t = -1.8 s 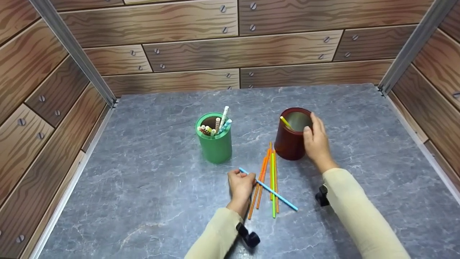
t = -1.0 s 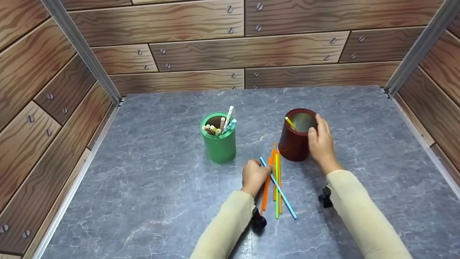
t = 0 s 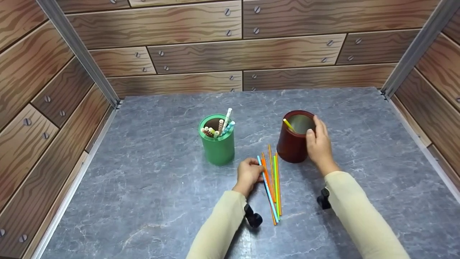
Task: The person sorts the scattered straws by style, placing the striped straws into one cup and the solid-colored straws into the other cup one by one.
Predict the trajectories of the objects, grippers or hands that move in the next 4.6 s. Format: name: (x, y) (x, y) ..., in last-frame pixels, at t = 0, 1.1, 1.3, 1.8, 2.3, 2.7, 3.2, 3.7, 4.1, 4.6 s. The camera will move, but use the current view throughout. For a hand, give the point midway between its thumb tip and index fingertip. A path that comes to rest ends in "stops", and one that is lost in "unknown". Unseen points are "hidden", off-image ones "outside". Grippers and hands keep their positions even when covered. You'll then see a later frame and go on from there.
blue pencil-like straw: (268, 189) (270, 145) (269, 133) (269, 120) (278, 125) (283, 129) (290, 127) stops
orange pencil-like straw: (269, 190) (257, 194) (257, 194) (257, 194) (257, 194) (257, 194) (257, 194) (257, 194) (257, 194) (250, 192)
left hand: (268, 169) (264, 128) (260, 121) (259, 118) (271, 124) (275, 129) (270, 135) (258, 155) (256, 171) (257, 177)

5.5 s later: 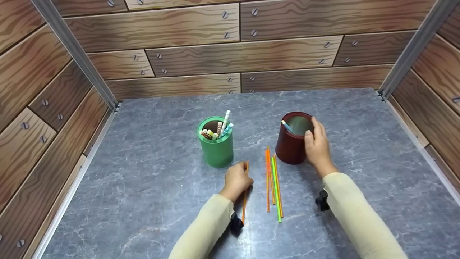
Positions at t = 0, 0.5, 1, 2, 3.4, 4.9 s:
orange pencil-like straw: (245, 194) (247, 192) (253, 177) (258, 138) (277, 126) (289, 129)
left hand: (255, 177) (254, 173) (253, 160) (250, 128) (271, 123) (273, 166)

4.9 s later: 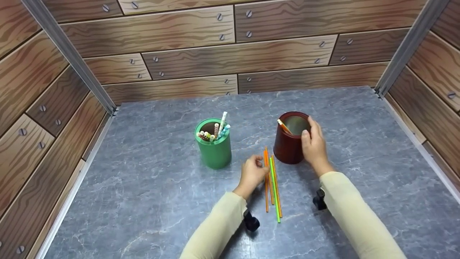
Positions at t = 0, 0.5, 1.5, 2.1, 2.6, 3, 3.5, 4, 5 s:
orange pencil-like straw: (267, 181) (269, 181) (268, 183) (266, 183) (264, 183) (264, 178) (260, 155) (258, 138) (263, 124)
left hand: (271, 166) (271, 172) (273, 167) (271, 168) (266, 169) (264, 165) (257, 147) (252, 132) (262, 124)

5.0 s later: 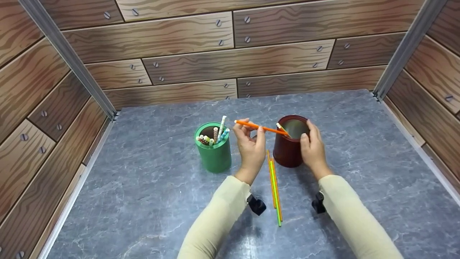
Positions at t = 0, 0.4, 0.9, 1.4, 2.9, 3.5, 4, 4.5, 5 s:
orange pencil-like straw: (262, 128) (264, 129) (271, 131) (293, 135) stops
left hand: (261, 128) (264, 129) (272, 131) (273, 136) (275, 171) (275, 174) (275, 175) (271, 174) (270, 172)

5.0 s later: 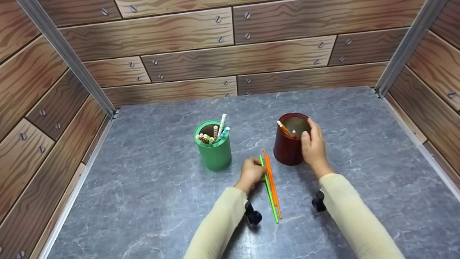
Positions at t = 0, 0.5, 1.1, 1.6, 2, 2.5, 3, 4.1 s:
green pencil-like straw: (269, 189) (268, 178) (268, 153) (261, 133) (257, 124) (265, 128) (274, 131) (297, 133)
left hand: (270, 170) (267, 159) (263, 137) (254, 127) (249, 123) (257, 127) (269, 130) (269, 152)

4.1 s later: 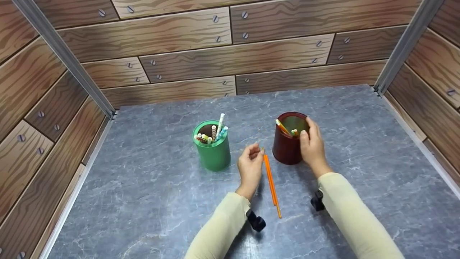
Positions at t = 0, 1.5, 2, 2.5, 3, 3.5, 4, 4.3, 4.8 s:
orange pencil-like straw: (274, 186) (274, 187) (268, 188) (266, 190) (264, 189) (264, 184) (266, 168) (264, 152) (257, 136)
left hand: (267, 152) (270, 170) (271, 171) (272, 171) (271, 170) (266, 167) (261, 152) (258, 141) (249, 130)

